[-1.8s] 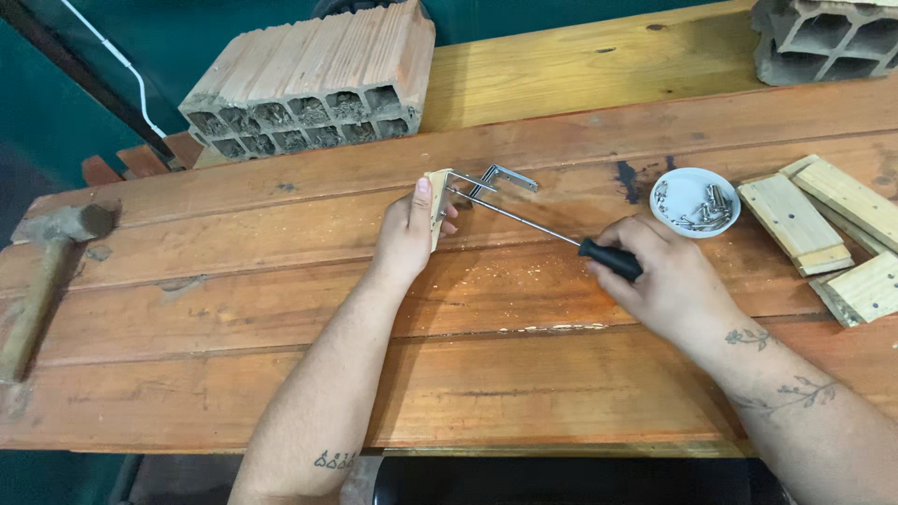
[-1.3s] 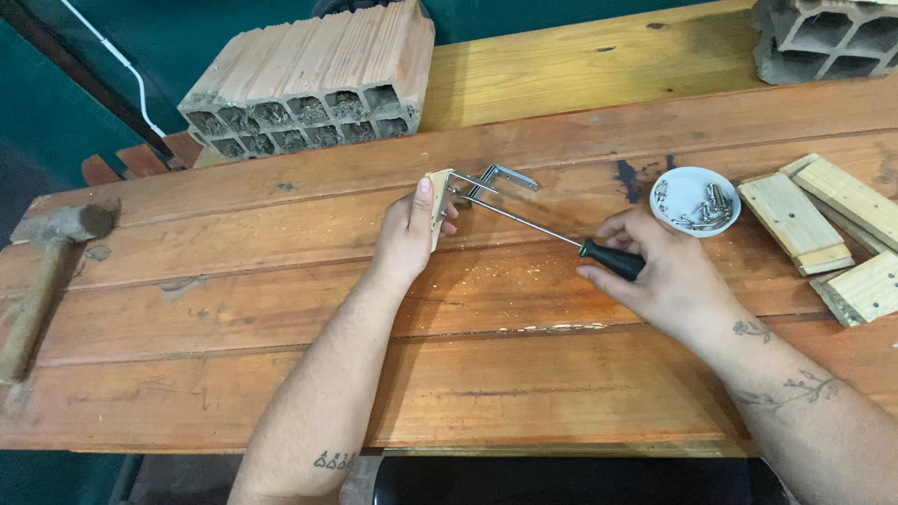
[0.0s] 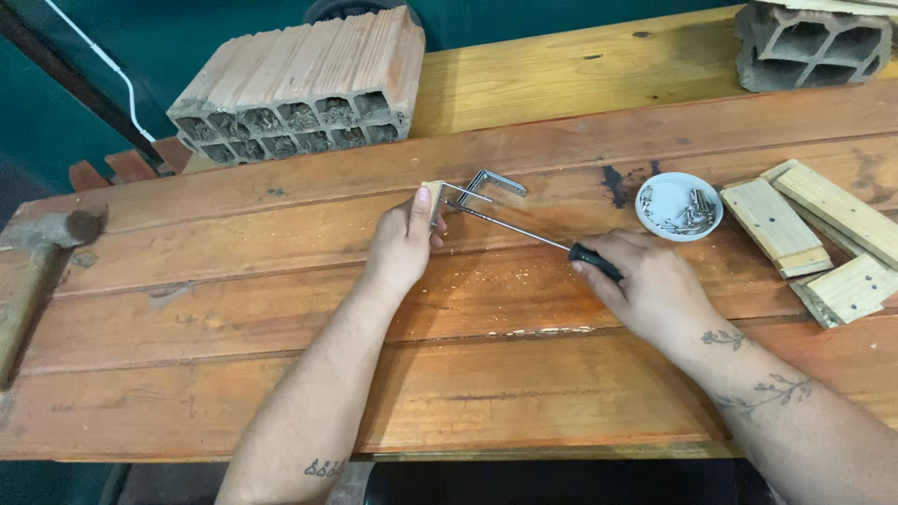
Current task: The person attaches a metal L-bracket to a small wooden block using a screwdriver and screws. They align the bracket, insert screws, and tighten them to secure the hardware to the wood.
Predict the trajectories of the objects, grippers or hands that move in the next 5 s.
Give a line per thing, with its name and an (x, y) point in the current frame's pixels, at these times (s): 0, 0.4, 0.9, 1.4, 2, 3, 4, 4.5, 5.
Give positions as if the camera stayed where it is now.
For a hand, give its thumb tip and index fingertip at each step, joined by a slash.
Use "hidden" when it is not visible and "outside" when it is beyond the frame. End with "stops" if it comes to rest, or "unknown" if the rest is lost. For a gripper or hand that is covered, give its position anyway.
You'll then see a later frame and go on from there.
left hand: (420, 185)/(444, 228) (422, 190)/(442, 233) (413, 187)/(434, 227) (404, 183)/(438, 214) (408, 185)/(438, 219) (408, 184)/(445, 215) (414, 182)/(439, 227) (412, 184)/(428, 218) (417, 184)/(438, 214)
right hand: (578, 268)/(574, 246) (581, 259)/(567, 274) (582, 260)/(583, 239) (580, 269)/(563, 252) (580, 269)/(569, 246) (583, 281)/(550, 254) (570, 281)/(553, 259) (576, 278)/(566, 255) (576, 288)/(573, 246)

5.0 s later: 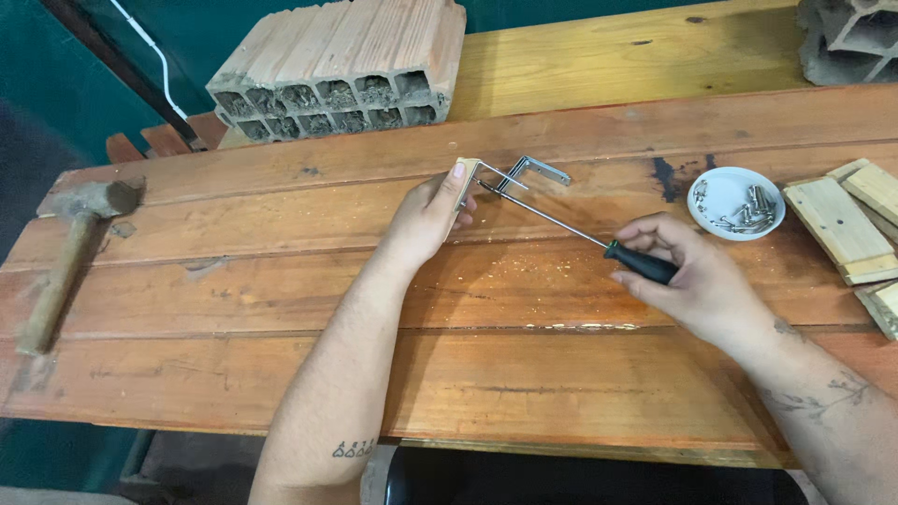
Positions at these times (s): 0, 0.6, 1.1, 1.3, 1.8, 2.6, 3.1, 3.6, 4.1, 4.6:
black-handled screwdriver: (588, 237) (586, 237) (587, 241) (587, 243) (586, 240) (570, 243) (576, 255) (585, 245) (573, 235) (588, 236)
left hand: (459, 165)/(477, 198) (454, 165)/(473, 207) (463, 171)/(477, 214) (462, 172)/(475, 213) (458, 171)/(473, 201) (468, 181)/(474, 213) (469, 195)/(476, 220) (452, 180)/(468, 204) (462, 195)/(472, 213) (463, 207)/(472, 217)
right hand: (617, 281)/(617, 238) (616, 270)/(609, 233) (618, 273)/(604, 245) (616, 273)/(601, 248) (616, 270)/(611, 254) (605, 279)/(582, 257) (606, 281)/(579, 258) (619, 278)/(604, 258) (608, 272)/(598, 240) (612, 263)/(603, 244)

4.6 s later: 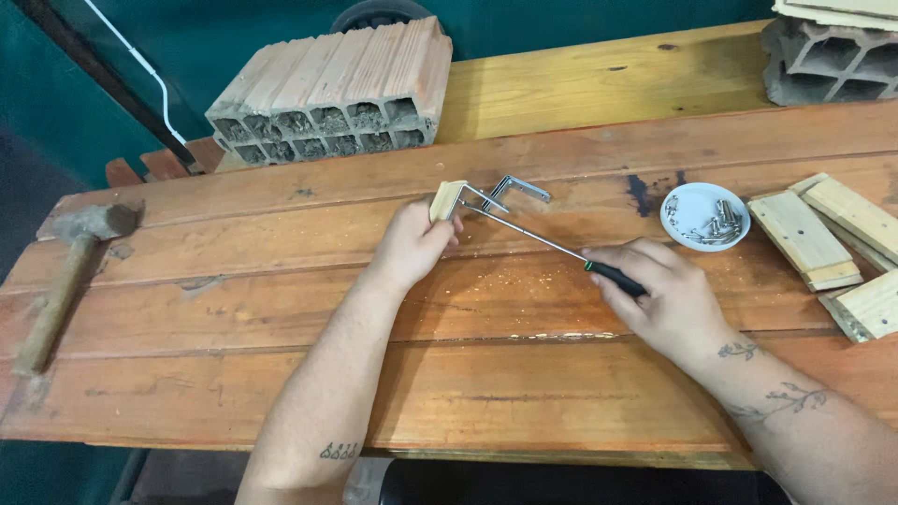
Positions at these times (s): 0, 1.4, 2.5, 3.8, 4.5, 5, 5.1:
black-handled screwdriver: (565, 250) (554, 252) (546, 261) (566, 246) (555, 250) (559, 256) (560, 256)
left hand: (450, 225)/(459, 234) (462, 208)/(460, 227) (462, 211)/(457, 223) (463, 219)/(472, 220) (441, 194)/(470, 229) (454, 196)/(467, 240) (453, 197)/(467, 237)
right hand: (589, 275)/(580, 257) (585, 285)/(567, 263) (571, 296)/(555, 269) (595, 275)/(593, 250) (600, 288)/(570, 260) stops

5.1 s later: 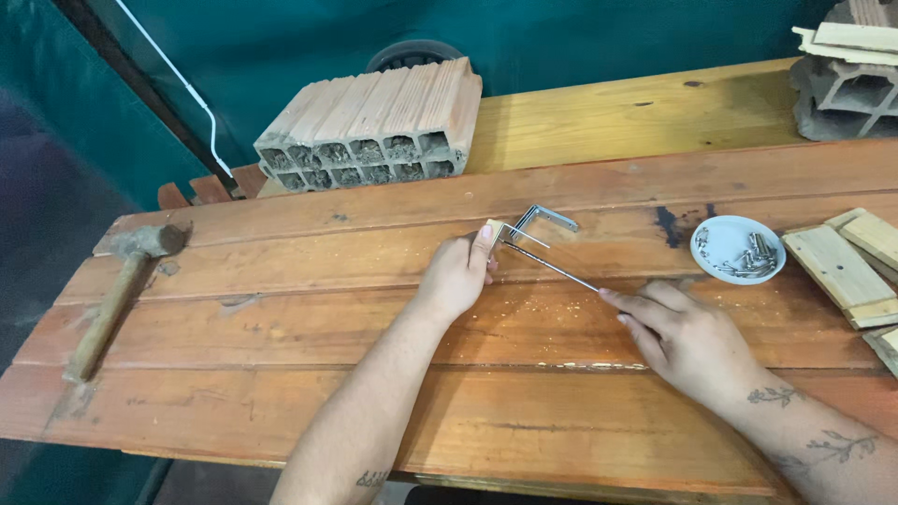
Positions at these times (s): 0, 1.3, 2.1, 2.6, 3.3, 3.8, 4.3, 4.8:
left hand: (485, 226)/(498, 265) (478, 224)/(500, 252) (497, 231)/(498, 269) (499, 234)/(499, 269) (494, 229)/(499, 262) (498, 231)/(500, 272) (490, 261)/(508, 254) (492, 257)/(503, 251)
right hand: (628, 319)/(605, 292) (623, 311)/(611, 286) (653, 318)/(622, 292) (639, 323)/(621, 299) (639, 327)/(637, 297) (644, 318)/(625, 297) (637, 318)/(622, 298) (635, 312)/(617, 297)

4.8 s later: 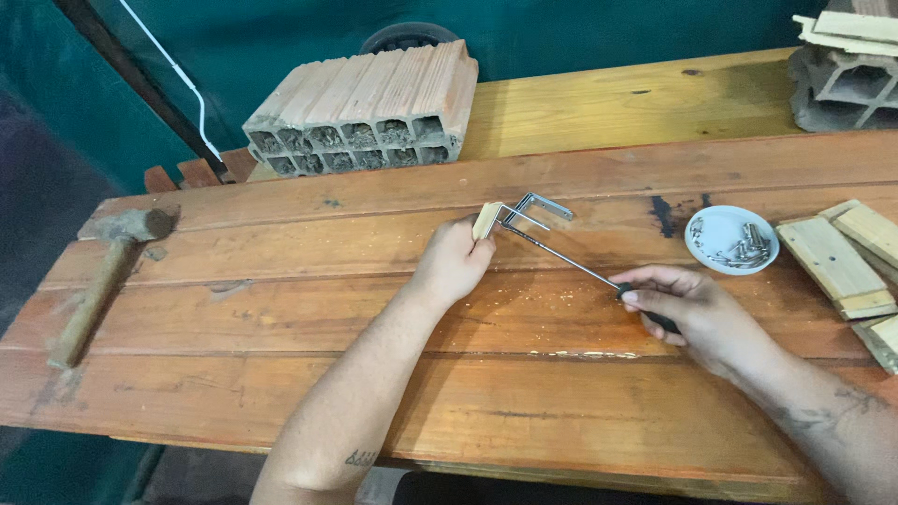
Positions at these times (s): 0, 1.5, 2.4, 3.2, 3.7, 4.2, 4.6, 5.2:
black-handled screwdriver: (598, 276) (593, 272) (596, 258) (593, 268) (609, 275) (603, 261) (606, 268) (601, 270)
right hand: (628, 297)/(611, 282) (625, 305)/(606, 275) (633, 291)/(628, 255) (628, 305)/(609, 277) (644, 286)/(613, 275) (643, 292)/(624, 270) (642, 295)/(627, 277) (627, 300)/(619, 275)

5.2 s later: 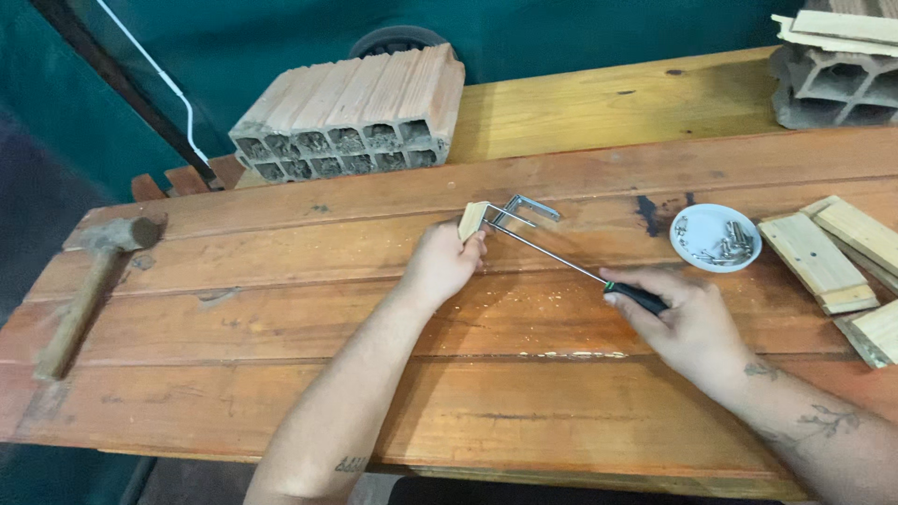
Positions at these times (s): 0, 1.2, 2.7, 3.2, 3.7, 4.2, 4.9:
black-handled screwdriver: (586, 271) (583, 267) (591, 268) (593, 276) (606, 272) (591, 274) (597, 279)
right hand: (612, 300)/(605, 275) (630, 306)/(600, 280) (633, 302)/(613, 279) (623, 300)/(610, 280) (640, 307)/(638, 280) (639, 306)/(612, 283) (625, 299)/(615, 280)

